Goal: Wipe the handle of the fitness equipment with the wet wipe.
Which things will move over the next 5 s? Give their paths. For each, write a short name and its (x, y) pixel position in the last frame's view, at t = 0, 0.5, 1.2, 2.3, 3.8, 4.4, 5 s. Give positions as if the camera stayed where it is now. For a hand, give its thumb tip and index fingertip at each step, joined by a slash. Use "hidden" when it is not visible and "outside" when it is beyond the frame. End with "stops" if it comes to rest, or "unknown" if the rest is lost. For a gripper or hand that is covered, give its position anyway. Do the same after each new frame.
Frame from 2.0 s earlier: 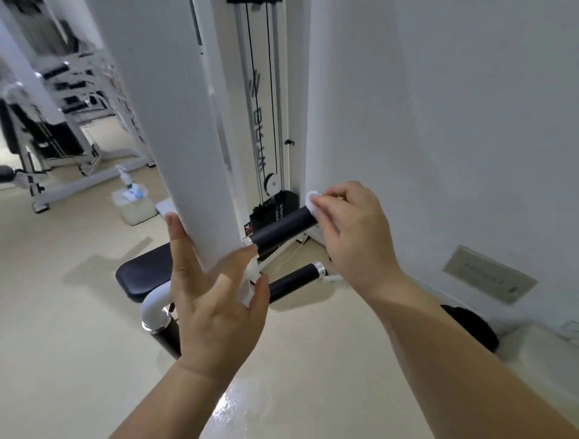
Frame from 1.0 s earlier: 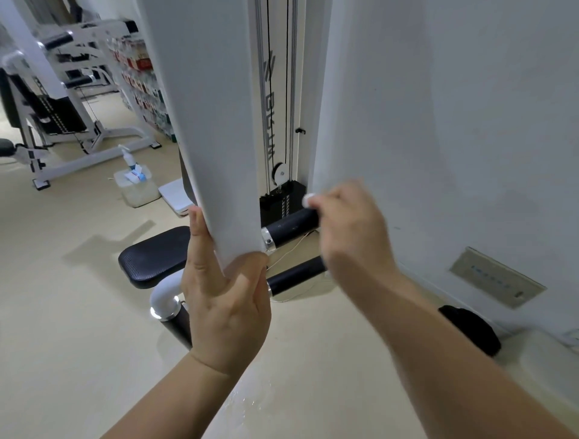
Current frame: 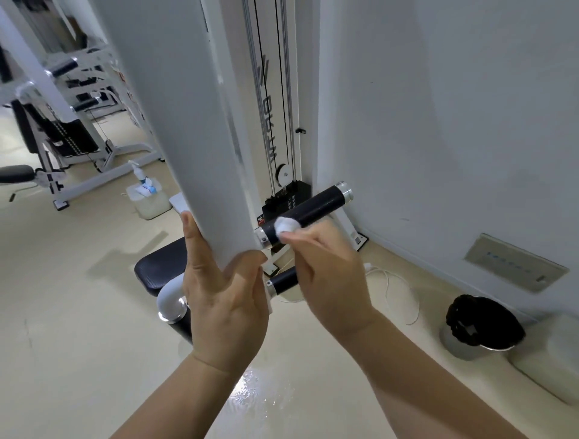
small white wet wipe: (286, 226) (293, 234) (327, 229) hidden (346, 188) (332, 256) (314, 253)
left hand: (253, 262)/(260, 269) (257, 268)/(262, 270) (260, 273)/(264, 276) (262, 275)/(266, 286) (309, 277)/(306, 228) (283, 356)/(275, 304) (276, 352)/(269, 303)
right hand: (301, 235)/(290, 227) (292, 241)/(291, 242) (328, 234)/(330, 225) (294, 231)/(269, 241) (356, 197)/(343, 184) (341, 261)/(341, 266) (328, 268)/(313, 258)

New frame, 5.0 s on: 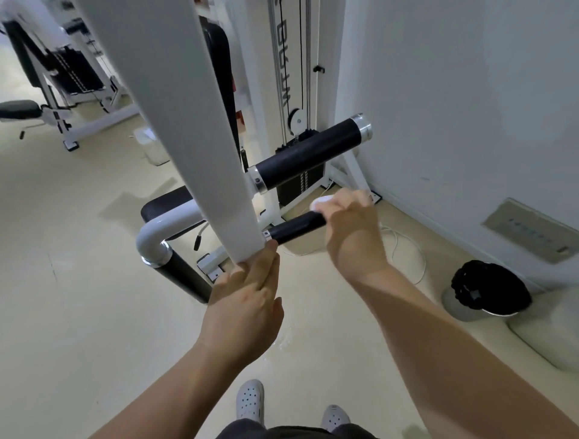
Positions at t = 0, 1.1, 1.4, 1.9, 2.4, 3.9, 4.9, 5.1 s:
small white wet wipe: (321, 203) (301, 222) (285, 240) (304, 232) (334, 232) (339, 238) (319, 239) (348, 230)
left hand: (273, 302)/(269, 253) (273, 305)/(275, 261) (275, 310)/(273, 269) (283, 310)/(280, 269) (287, 280)/(288, 241) (287, 283)/(305, 243) (285, 284)/(298, 238) (288, 285)/(304, 238)
right hand: (336, 220)/(320, 209) (329, 221)/(300, 217) (303, 235)/(280, 233) (337, 239)/(311, 230) (346, 249)/(342, 229) (336, 235)/(339, 236) (312, 242)/(315, 241) (340, 231)/(343, 232)

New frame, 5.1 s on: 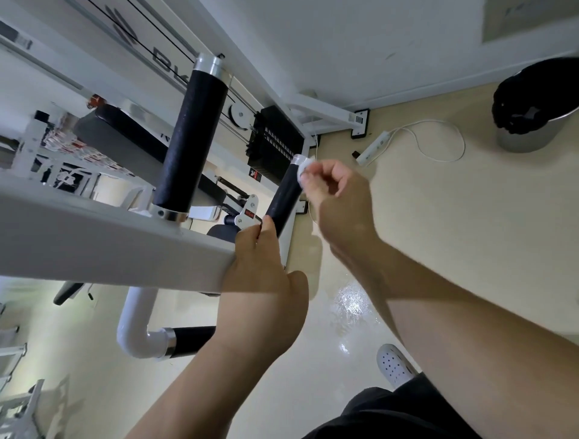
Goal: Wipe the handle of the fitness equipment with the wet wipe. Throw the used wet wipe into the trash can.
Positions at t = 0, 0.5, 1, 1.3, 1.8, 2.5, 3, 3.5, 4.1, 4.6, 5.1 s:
small white wet wipe: (306, 170) (299, 154) (310, 163) (312, 168) (240, 78) (205, 74) (203, 93) (380, 121) outside outside outside
left hand: (286, 267)/(270, 213) (308, 253)/(280, 205) (302, 201)/(300, 178) (311, 210)/(319, 179) (303, 184)/(293, 157) (221, 189)/(185, 137) (216, 183)/(192, 141) (362, 108)/(358, 74) outside outside outside
right hand: (301, 178)/(303, 176) (316, 147)/(298, 144) (325, 157)/(303, 156) (324, 167)/(313, 162) (248, 69)/(226, 61) (230, 65)/(197, 72) (228, 71)/(200, 79) (398, 112)/(376, 116) outside outside outside

